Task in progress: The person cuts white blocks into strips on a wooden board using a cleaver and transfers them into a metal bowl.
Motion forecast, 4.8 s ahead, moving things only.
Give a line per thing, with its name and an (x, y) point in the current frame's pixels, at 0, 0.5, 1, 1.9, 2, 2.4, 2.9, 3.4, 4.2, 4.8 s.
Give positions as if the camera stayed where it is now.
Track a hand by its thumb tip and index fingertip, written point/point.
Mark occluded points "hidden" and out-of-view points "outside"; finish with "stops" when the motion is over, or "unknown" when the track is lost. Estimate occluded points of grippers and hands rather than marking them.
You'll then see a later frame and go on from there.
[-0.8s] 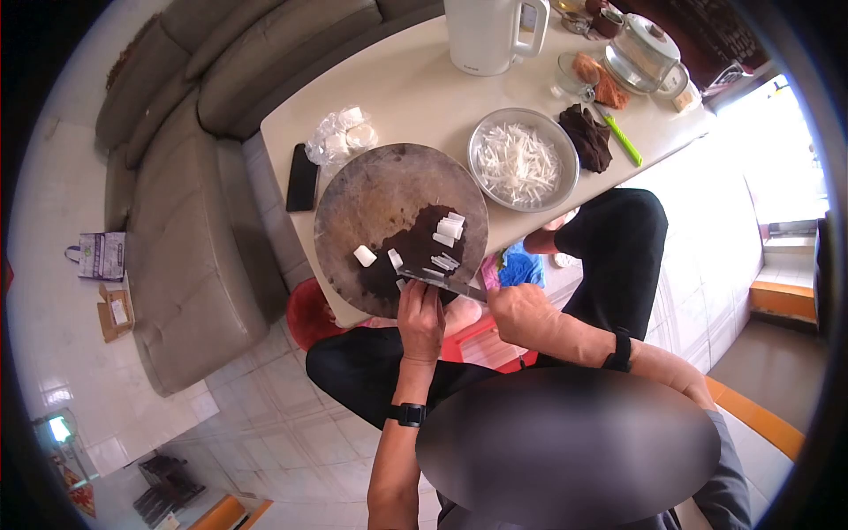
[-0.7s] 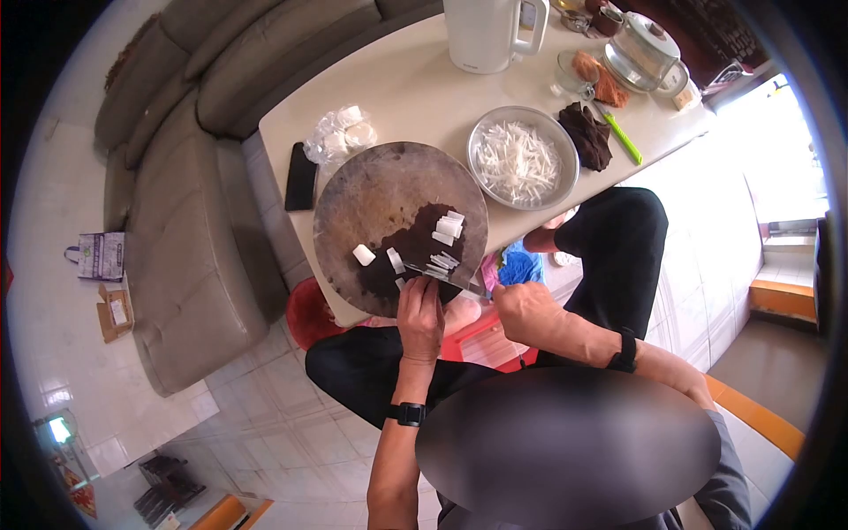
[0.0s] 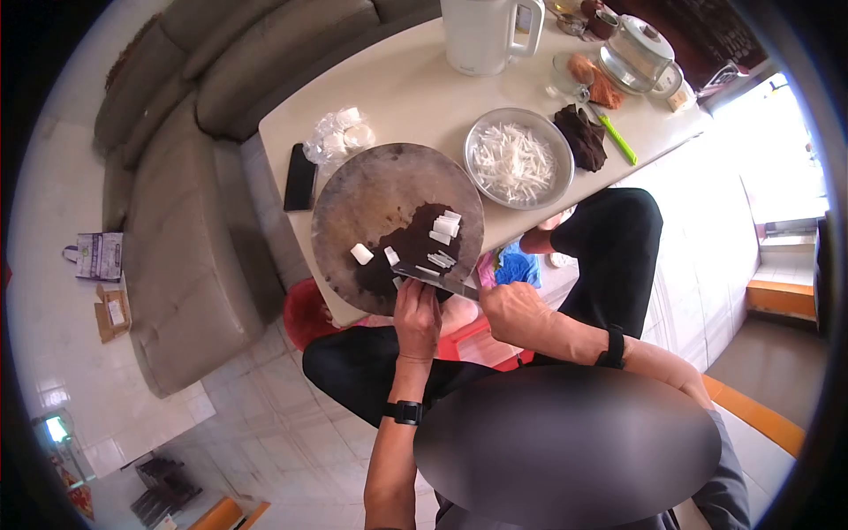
metal cleaver: (439, 278) (449, 284) (447, 277) (449, 268) (449, 265) (452, 268) (454, 290) (458, 271) (452, 274) (446, 278)
flat white food slice: (391, 257) (391, 257) (391, 257) (391, 257) (393, 258) (400, 260) (397, 265) (416, 262) (425, 267) (427, 270)
left hand: (429, 293)/(429, 281) (430, 294)/(429, 281) (431, 293)/(430, 280) (412, 281)/(407, 270) (397, 271)/(384, 252) (401, 276)/(395, 258) (399, 273)/(399, 255) (415, 267)/(413, 255) (428, 281)/(427, 272) (426, 289)/(428, 277)
right hand: (499, 314)/(496, 306) (513, 319)/(509, 310) (511, 315)/(510, 308) (506, 310)/(507, 305) (505, 309)/(506, 304) (508, 312)/(508, 308) (518, 327)/(518, 322) (512, 312)/(514, 307) (509, 315)/(510, 309) (503, 326)/(503, 316)

